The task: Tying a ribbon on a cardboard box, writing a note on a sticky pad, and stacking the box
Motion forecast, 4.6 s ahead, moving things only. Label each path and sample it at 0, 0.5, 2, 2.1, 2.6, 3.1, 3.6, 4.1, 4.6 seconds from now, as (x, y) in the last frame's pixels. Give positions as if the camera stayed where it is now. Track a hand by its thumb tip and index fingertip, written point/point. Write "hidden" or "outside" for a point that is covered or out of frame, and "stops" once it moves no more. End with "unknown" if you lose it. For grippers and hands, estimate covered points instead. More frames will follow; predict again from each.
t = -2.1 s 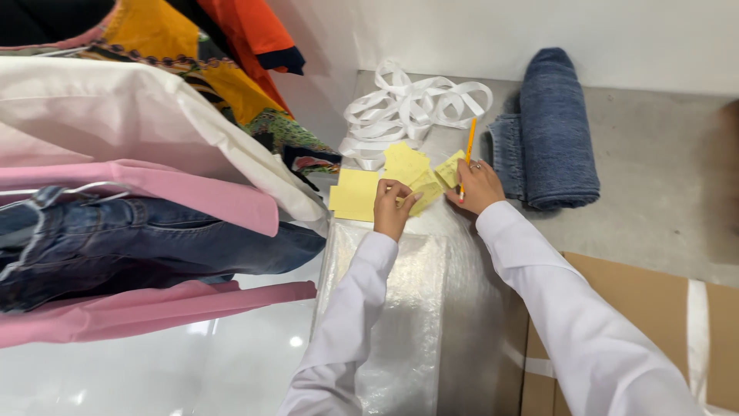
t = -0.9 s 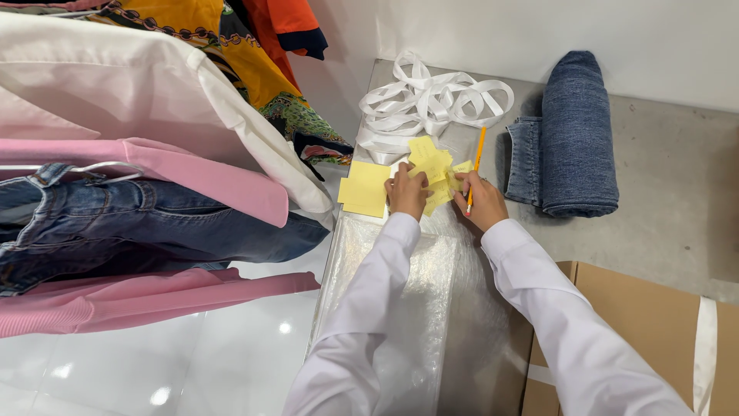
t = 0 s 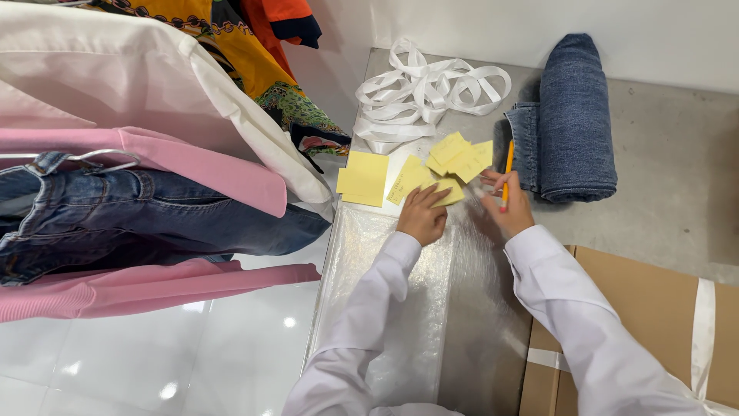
yellow pencil: (507, 176) (514, 171) (499, 148) (500, 148) (518, 169) (559, 269) (642, 375) outside outside
single yellow sticky note: hidden hidden (465, 168) (465, 165) (473, 160) (495, 270) (576, 381) outside outside
pile of written yellow notes: (441, 170) (451, 168) (443, 178) (443, 177) (426, 184) stops
left hand: (446, 212)/(444, 214) (447, 163)/(440, 133) (438, 173)/(428, 157) (441, 174)/(427, 154) (435, 175)/(439, 171) (458, 255)/(461, 248) (562, 354)/(560, 332) outside outside
right hand: (479, 195)/(497, 190) (489, 191)/(497, 203) (480, 158)/(490, 162) (478, 155)/(490, 161) (484, 173)/(506, 186) (507, 281)/(545, 287) (590, 373)/(632, 393) outside outside

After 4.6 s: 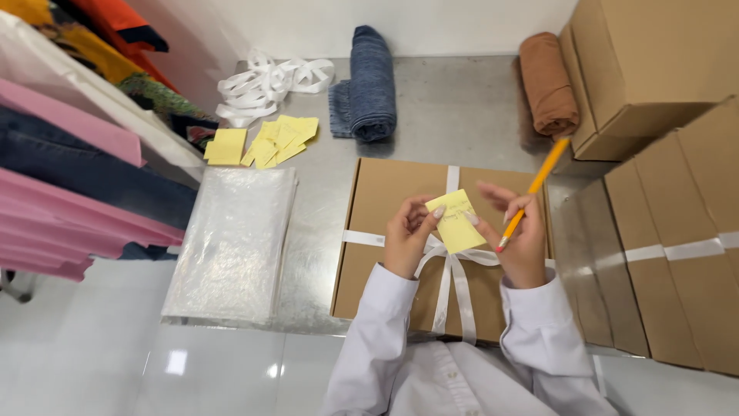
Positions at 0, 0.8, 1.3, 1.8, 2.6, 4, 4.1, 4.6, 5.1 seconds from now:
yellow pencil: (532, 194) (523, 190) (525, 190) (526, 193) (512, 198) (568, 213) (577, 215) (586, 223) (581, 230)
single yellow sticky note: (456, 221) (470, 207) (475, 218) (477, 216) (462, 211) (515, 235) (522, 238) (528, 243) (526, 249)
left hand: (441, 212)/(434, 196) (469, 211)/(468, 193) (472, 210)/(472, 204) (472, 201)/(468, 195) (458, 193)/(457, 191) (483, 228)/(484, 223) (495, 246)/(496, 238) (502, 262)/(493, 251) (496, 264)/(492, 255)
right hand: (468, 216)/(507, 214) (482, 202)/(514, 209) (485, 195)/(520, 202) (486, 190)/(518, 204) (478, 199)/(509, 214) (530, 219)/(553, 229) (536, 223)/(559, 231) (546, 227)/(571, 241) (540, 233)/(564, 245)

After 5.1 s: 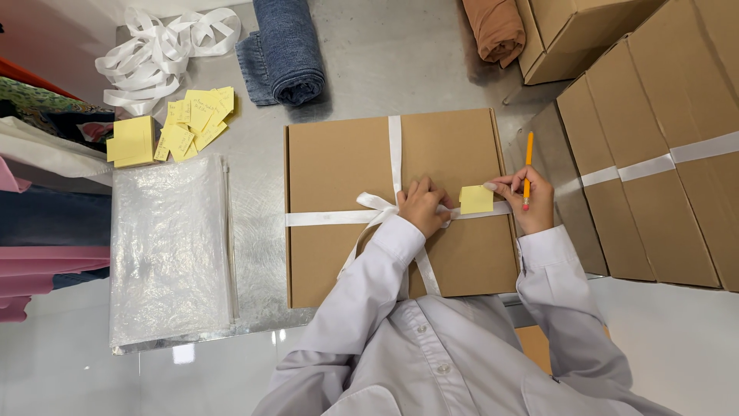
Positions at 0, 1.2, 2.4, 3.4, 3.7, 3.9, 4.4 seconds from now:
yellow pencil: (528, 170) (513, 157) (519, 161) (556, 183) (536, 171) (512, 176) (523, 182)
left hand: (451, 218)/(446, 209) (446, 201)/(443, 196) (465, 199)/(465, 195) (470, 212)/(468, 200) (472, 216)/(466, 190) (472, 218)/(460, 185) (468, 220)/(460, 211)
right hand: (487, 181)/(512, 189) (494, 199)/(504, 188) (488, 198)/(504, 192) (507, 199)/(531, 212) (552, 172)/(532, 161) (546, 162)/(496, 153) (502, 163)/(488, 155)

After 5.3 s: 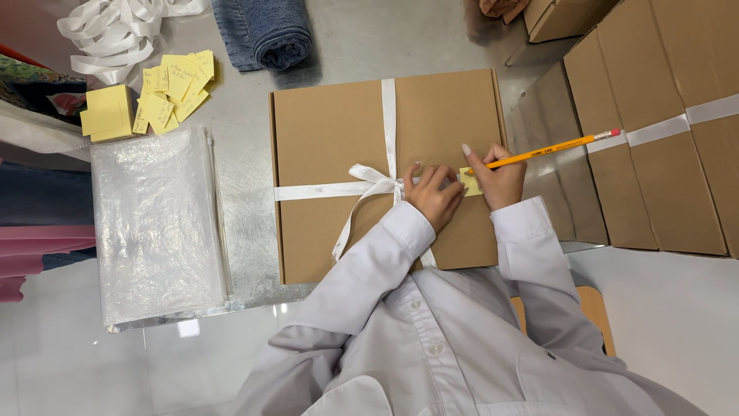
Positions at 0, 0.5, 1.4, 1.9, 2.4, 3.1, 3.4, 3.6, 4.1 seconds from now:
right hand: (470, 152)/(485, 168) (469, 151)/(478, 172) (476, 155)/(482, 172) (477, 158)/(485, 173) (479, 159)/(487, 173) (483, 157)/(491, 173) stops

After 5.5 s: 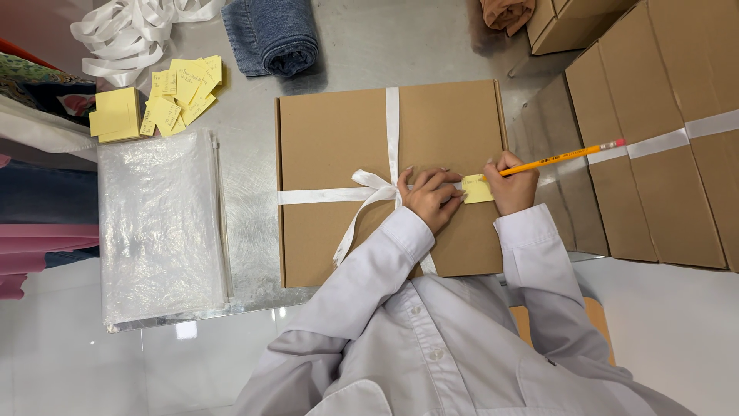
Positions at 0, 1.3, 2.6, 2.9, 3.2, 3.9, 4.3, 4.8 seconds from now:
yellow pencil: (553, 159) (553, 162) (566, 164) (568, 162) (572, 165) (573, 162) (573, 162) (590, 184)
right hand: (492, 164)/(499, 177) (496, 166)/(505, 179) (502, 165)/(508, 179) (503, 164)/(511, 179) (507, 161)/(513, 177) (507, 167)/(514, 179) (509, 169)/(517, 180) (516, 159)/(521, 173)

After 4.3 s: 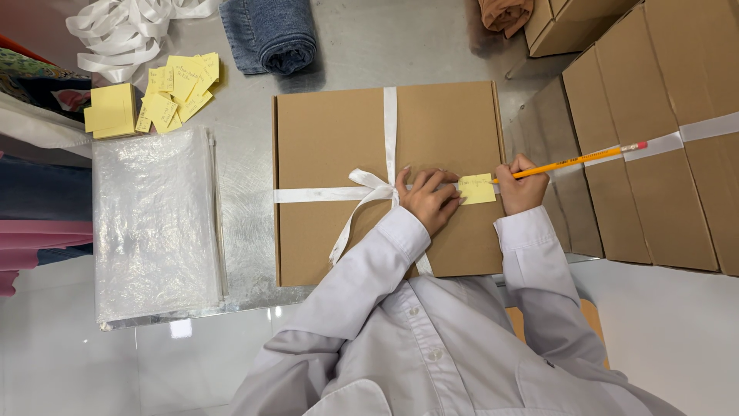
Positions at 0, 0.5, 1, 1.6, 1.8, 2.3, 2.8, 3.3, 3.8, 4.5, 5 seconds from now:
yellow pencil: (568, 163) (585, 185) (536, 177) (533, 176) (535, 176) (534, 174) (532, 177) (551, 178) (578, 193) (548, 194) (547, 194)
left hand: (457, 198)/(451, 198) (457, 198)/(451, 198) (459, 199)/(452, 193) (459, 200)/(452, 190) (459, 200)/(451, 190) (459, 200)/(451, 190) (459, 201)/(451, 190) (461, 200)/(453, 189) (461, 201)/(457, 184) stops
right hand: (505, 169)/(513, 180) (512, 160)/(517, 174) (477, 175)/(484, 189) (474, 175)/(483, 189) (475, 175)/(483, 188) (472, 164)/(482, 187) (478, 174)/(483, 188) (485, 171)/(493, 188) (501, 166)/(507, 175) (484, 177)/(492, 196) (484, 178)/(491, 195)

